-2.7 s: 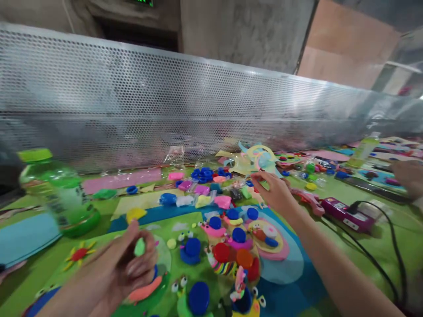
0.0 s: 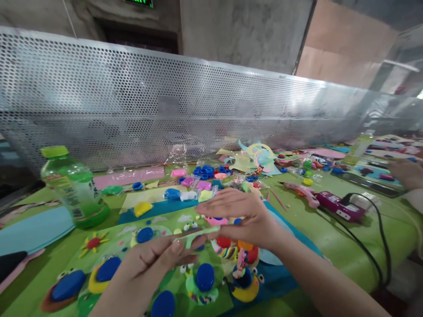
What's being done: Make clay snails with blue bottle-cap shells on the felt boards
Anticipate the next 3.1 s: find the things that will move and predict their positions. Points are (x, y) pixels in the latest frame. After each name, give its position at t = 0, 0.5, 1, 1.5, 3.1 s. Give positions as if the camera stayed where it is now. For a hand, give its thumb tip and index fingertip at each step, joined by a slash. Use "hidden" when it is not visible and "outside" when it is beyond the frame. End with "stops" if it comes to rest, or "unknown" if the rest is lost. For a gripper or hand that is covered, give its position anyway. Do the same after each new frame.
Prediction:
light green clay piece: (197, 233) (196, 247) (179, 233) (158, 220) (176, 235)
left hand: (189, 244)/(198, 255) (191, 250)/(195, 267) (180, 235)/(186, 227) (169, 221)/(160, 224) (187, 238)/(182, 235)
right hand: (207, 238)/(195, 219) (201, 243)/(183, 242) (211, 199)/(210, 207) (211, 203)/(218, 205) (200, 242)/(210, 235)

